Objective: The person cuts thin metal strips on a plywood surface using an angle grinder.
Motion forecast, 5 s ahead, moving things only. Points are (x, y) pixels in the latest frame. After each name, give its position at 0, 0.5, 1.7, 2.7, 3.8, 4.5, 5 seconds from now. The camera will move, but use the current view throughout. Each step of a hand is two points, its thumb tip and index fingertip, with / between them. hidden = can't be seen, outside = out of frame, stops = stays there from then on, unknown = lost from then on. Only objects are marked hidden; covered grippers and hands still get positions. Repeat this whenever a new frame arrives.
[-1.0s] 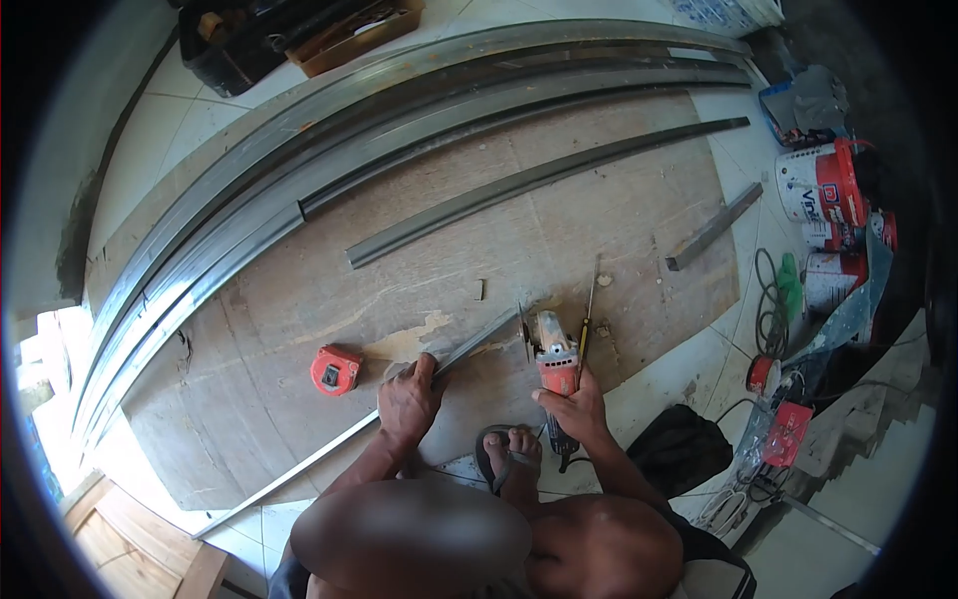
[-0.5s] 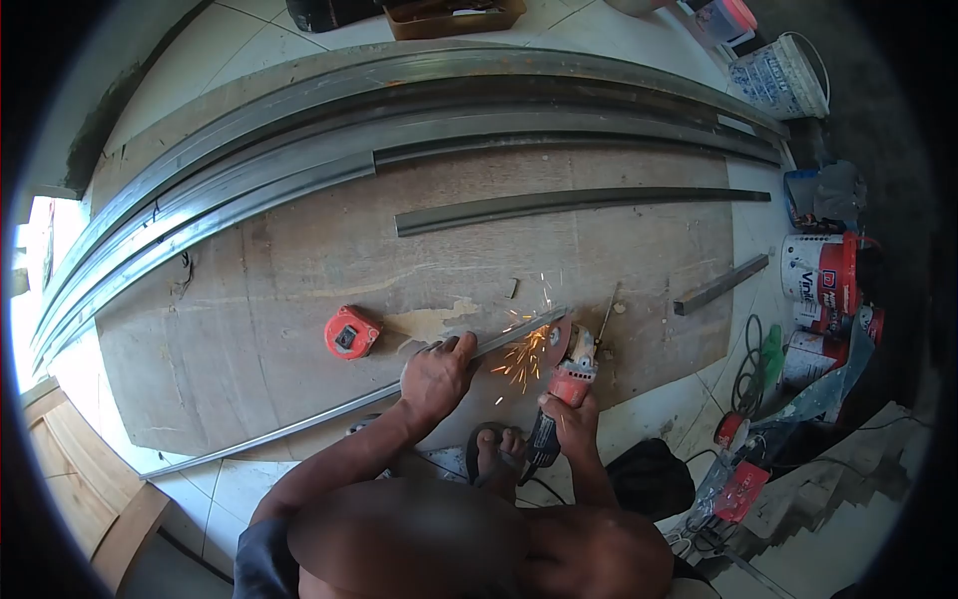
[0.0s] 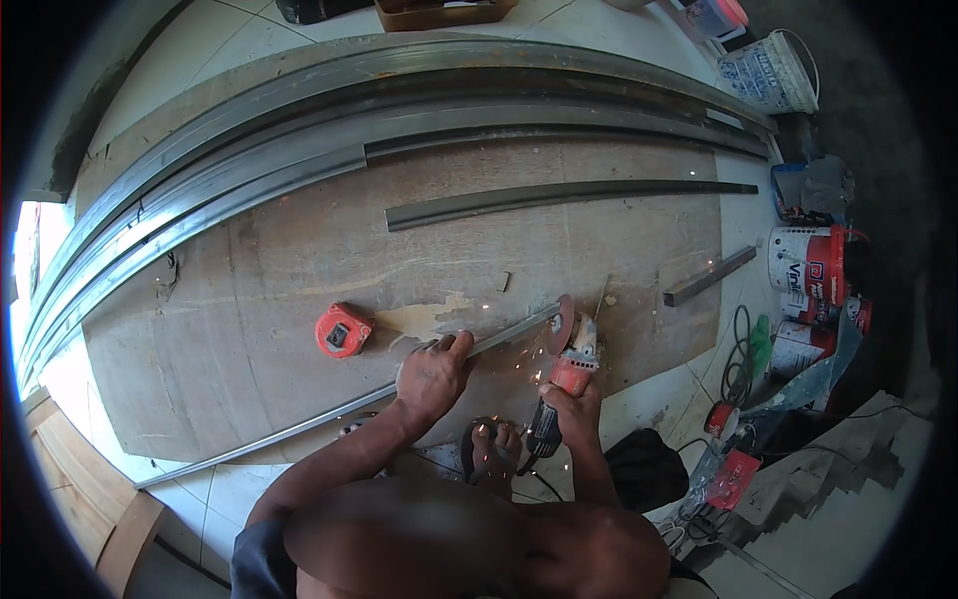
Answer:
red and black angle grinder: (567, 376) (567, 375) (572, 373) (573, 369) (599, 375) (614, 378) (635, 373)
long thin metal strip: (371, 397) (368, 397) (370, 392) (371, 391) (385, 388) (354, 384) hidden
left hand: (473, 360)/(461, 349) (470, 361)/(460, 349) (476, 353)/(466, 340) (477, 348)/(469, 338) (251, 434)/(257, 439) (164, 461)/(176, 454) unknown
right hand: (544, 387)/(557, 373) (545, 386)/(557, 375) (550, 384)/(563, 369) (551, 380)/(563, 363) (583, 381)/(590, 370) (599, 383)/(608, 370) (623, 379)/(621, 367)

